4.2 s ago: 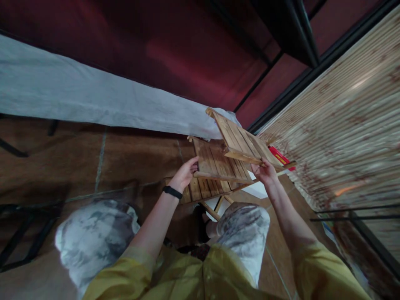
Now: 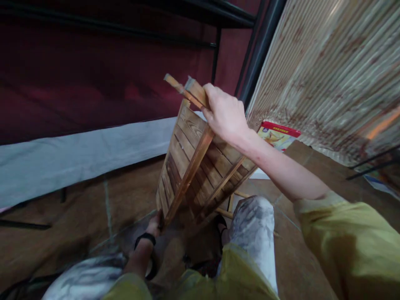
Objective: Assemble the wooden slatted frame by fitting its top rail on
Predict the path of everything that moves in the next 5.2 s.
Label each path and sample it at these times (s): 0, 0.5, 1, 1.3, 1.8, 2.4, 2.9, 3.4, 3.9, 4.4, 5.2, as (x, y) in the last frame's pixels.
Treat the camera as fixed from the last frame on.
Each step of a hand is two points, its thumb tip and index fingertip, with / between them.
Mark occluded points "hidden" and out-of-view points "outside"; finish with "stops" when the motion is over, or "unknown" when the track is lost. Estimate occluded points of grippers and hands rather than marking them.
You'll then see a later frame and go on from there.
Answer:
wooden slatted shelf rack: (200, 167) (178, 176) (168, 193) (158, 202) (154, 200) (155, 196) (150, 201) (159, 199) (157, 201) (162, 196) (161, 200)
left hand: (164, 210)/(168, 209) (154, 198)/(144, 184) (89, 233)/(82, 228) (67, 233)/(60, 234) (54, 244)/(36, 253) (67, 242)/(54, 244) (41, 262)/(29, 262) (56, 255)/(53, 256) (8, 277)/(20, 261) (28, 257)/(22, 263) (24, 261)/(15, 270)
right hand: (204, 104)/(201, 100) (87, 192)/(82, 182) (82, 256)/(52, 244) (174, 214)/(171, 190) (226, 200)/(221, 186) (231, 181)/(225, 172) (225, 180)/(219, 171) unknown

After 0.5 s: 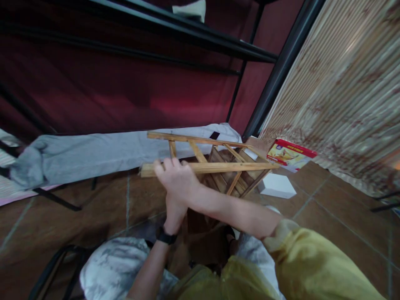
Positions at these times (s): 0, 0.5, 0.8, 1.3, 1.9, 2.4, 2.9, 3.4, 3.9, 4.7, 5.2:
wooden slatted shelf rack: (216, 171) (202, 185) (195, 191) (190, 189) (190, 187) (187, 190) (193, 189) (196, 189) (200, 186) stops
left hand: (193, 187)/(184, 175) (141, 207)/(134, 203) (129, 203)/(122, 203) (116, 211)/(103, 215) (127, 210)/(117, 211) (113, 220)/(104, 219) (124, 217)/(120, 218) (116, 216)/(117, 209) (119, 209)/(114, 213) (120, 210)/(113, 215) (118, 204)/(107, 213)
right hand: (164, 170)/(159, 163) (152, 215)/(139, 201) (208, 202)/(208, 182) (250, 199)/(245, 187) (253, 185)/(248, 177) (247, 183)/(243, 175) unknown

